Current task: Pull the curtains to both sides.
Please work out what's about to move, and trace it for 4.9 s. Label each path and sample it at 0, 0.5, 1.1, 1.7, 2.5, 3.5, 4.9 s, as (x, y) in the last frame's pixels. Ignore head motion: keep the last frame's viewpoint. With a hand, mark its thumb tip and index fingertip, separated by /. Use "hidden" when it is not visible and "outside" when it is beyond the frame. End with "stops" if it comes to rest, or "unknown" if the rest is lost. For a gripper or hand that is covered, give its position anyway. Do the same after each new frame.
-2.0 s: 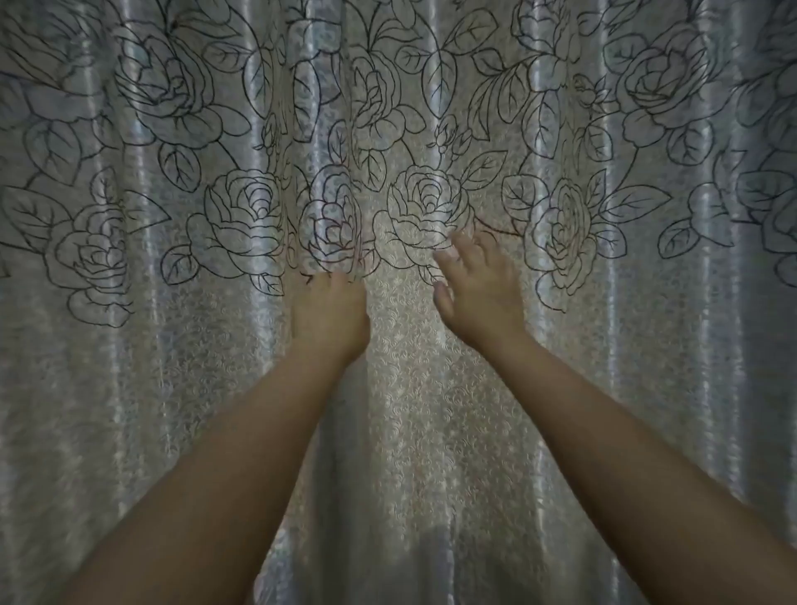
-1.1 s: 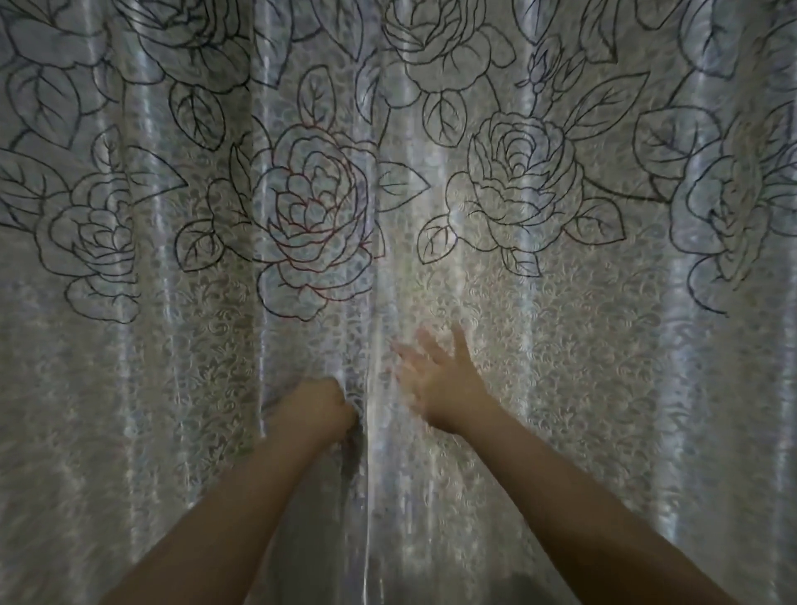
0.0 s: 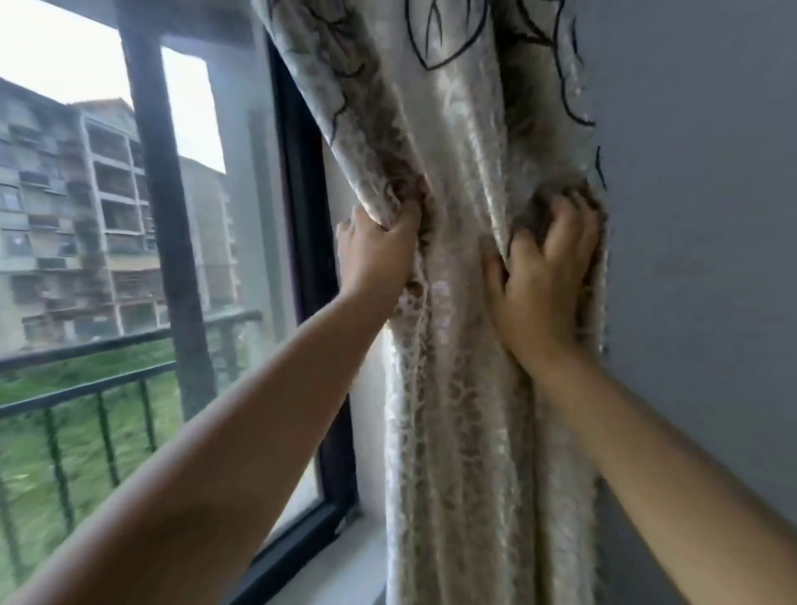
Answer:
floral curtain panel: (467, 299) (528, 226) (550, 231) (545, 219) (563, 228) (567, 299) hidden
left hand: (417, 193)/(394, 192) (506, 214)/(478, 214) (536, 245)/(513, 242) (511, 214)/(509, 214) (532, 222)/(525, 220) (347, 342)/(324, 338) unknown
right hand: (495, 239)/(519, 247) (566, 236)/(576, 250) (585, 258)/(594, 269) (572, 214)/(571, 202) (587, 215)/(580, 210) (446, 330)/(439, 318) unknown

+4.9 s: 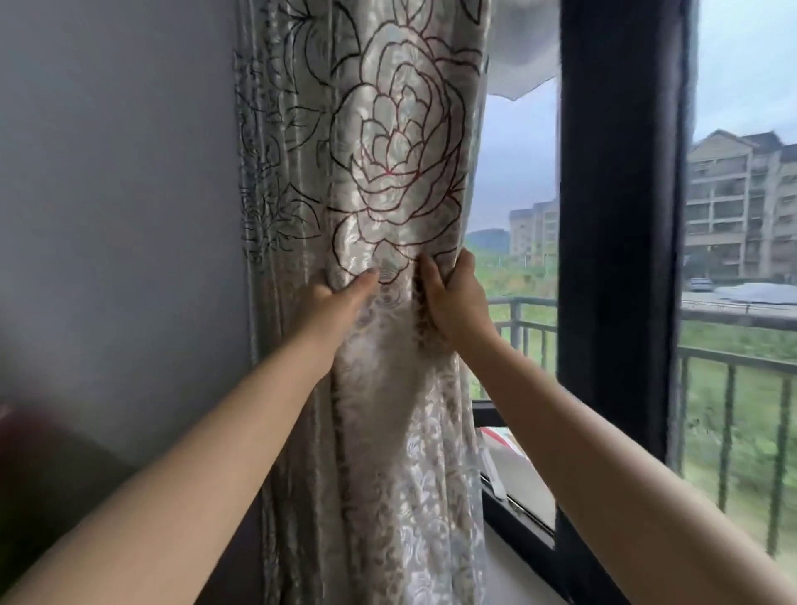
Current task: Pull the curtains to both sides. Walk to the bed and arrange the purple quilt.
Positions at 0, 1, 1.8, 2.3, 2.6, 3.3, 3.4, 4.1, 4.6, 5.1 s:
floral curtain panel: (380, 299) (266, 262) (261, 259) (260, 266) (260, 261) (255, 248) (255, 253) (252, 312) hidden hidden
left hand: (377, 263)/(359, 273) (255, 237)/(251, 258) (253, 251)/(250, 254) (254, 257)/(249, 254) (253, 226)/(239, 217) (242, 251)/(243, 250) (244, 268)/(243, 262) (91, 342)/(78, 342) outside unknown
right hand: (421, 253)/(439, 257) (288, 243)/(295, 246) (276, 248)/(282, 250) (273, 254)/(279, 254) (275, 218)/(286, 215) (275, 235)/(280, 235) (273, 251)/(275, 246) (162, 327)/(158, 324) outside unknown

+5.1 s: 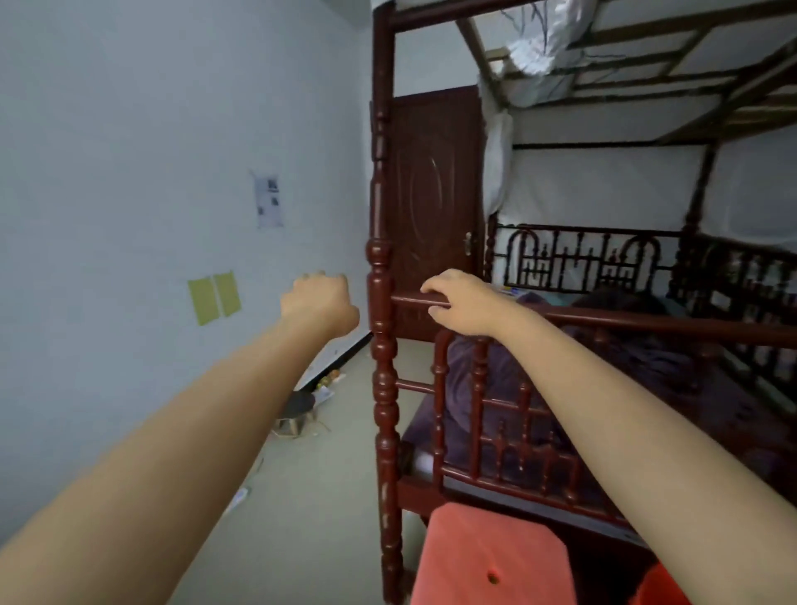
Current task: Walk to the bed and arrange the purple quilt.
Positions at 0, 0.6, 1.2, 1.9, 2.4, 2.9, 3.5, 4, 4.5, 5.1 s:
purple quilt: (598, 368) (598, 368) (598, 368) (598, 368) (598, 368) (598, 368) (549, 355) (546, 366) (538, 351) (547, 388)
left hand: (346, 301)/(336, 287) (265, 259)/(262, 259) (295, 254)/(296, 254) (402, 251)/(405, 250) (484, 282)/(490, 283) (544, 307)/(551, 309) (579, 329)/(569, 336) (549, 335)/(561, 341) (546, 318)/(542, 317) (557, 354)/(558, 360)
right hand: (429, 308)/(420, 290) (306, 258)/(302, 252) (327, 246)/(331, 245) (421, 258)/(426, 258) (498, 292)/(503, 297) (557, 324)/(555, 330) (556, 341)/(557, 345) (564, 349)/(556, 350) (552, 346)/(550, 337) (570, 405)/(562, 417)

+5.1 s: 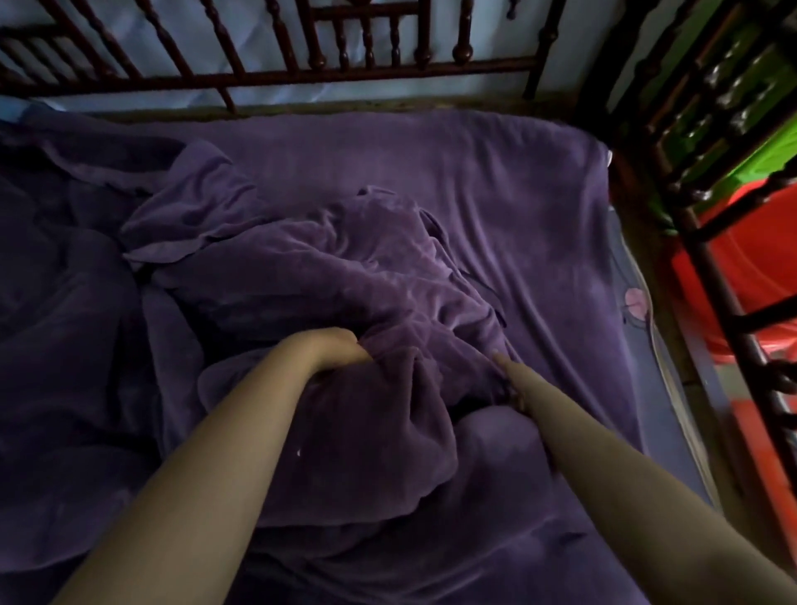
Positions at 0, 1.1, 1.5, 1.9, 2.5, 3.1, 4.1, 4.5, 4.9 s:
purple quilt: (324, 399) (400, 359) (384, 477) (400, 433) (371, 345) (504, 187) (418, 254) (418, 289) (465, 333)
left hand: (376, 367)/(360, 366) (363, 244)/(381, 269) (425, 514)/(433, 522) (483, 368)/(451, 377) (382, 301)/(335, 327) (473, 122)/(438, 139) (507, 286)/(470, 277) (510, 323)/(492, 285) (528, 300)/(549, 302)
right hand: (488, 353)/(486, 373) (670, 23)/(709, 35) (685, 509)/(665, 485) (658, 405)/(659, 398) (460, 302)/(499, 257) (647, 44)/outside (534, 294)/(534, 279) (545, 359)/(540, 336) (750, 296)/(733, 288)

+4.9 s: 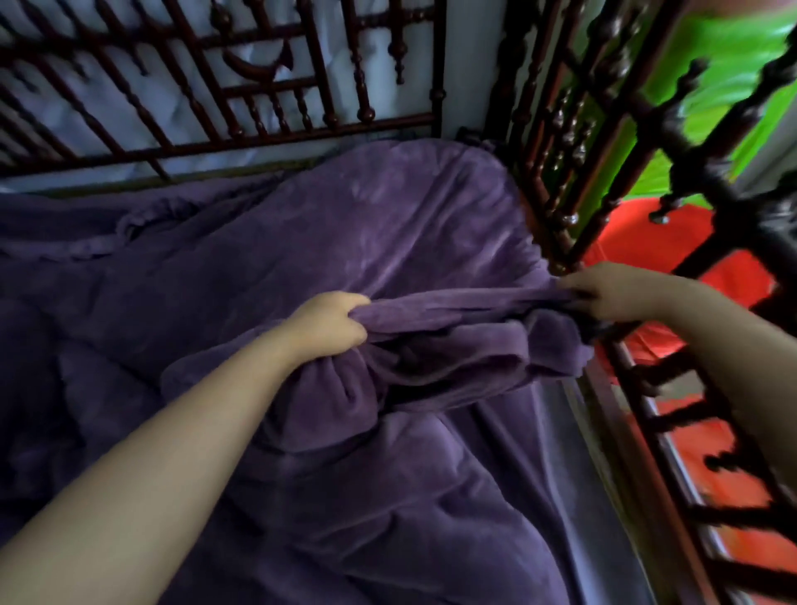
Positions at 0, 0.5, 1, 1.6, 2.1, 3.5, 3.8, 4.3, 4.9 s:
purple quilt: (305, 368) (296, 441) (218, 588) outside hidden (124, 498) outside hidden outside
left hand: (354, 330)/(374, 330) (420, 454)/(399, 383) outside outside unknown
right hand: (569, 307)/(561, 301) (525, 497)/(525, 469) outside/(484, 577) unknown

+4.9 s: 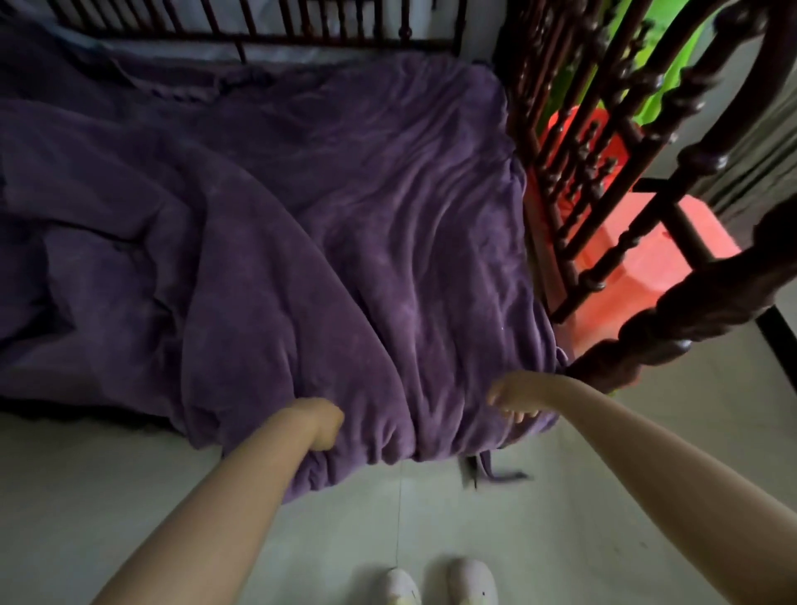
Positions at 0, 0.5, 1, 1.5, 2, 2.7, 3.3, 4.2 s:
purple quilt: (286, 250) (331, 229) (368, 234) (378, 228) (355, 278) (309, 237) stops
left hand: (324, 432)/(323, 432) (370, 318)/(369, 318) (396, 306)/(391, 266) (398, 291)/(404, 291) (412, 340)/(406, 334) (235, 313)/(228, 292) (22, 344)/(30, 348) outside
right hand: (502, 401)/(487, 404) (487, 296)/(515, 289) (509, 270)/(518, 247) (567, 258)/(567, 249) (520, 321)/(520, 302) (345, 304)/(337, 289) (184, 338)/(199, 323) outside

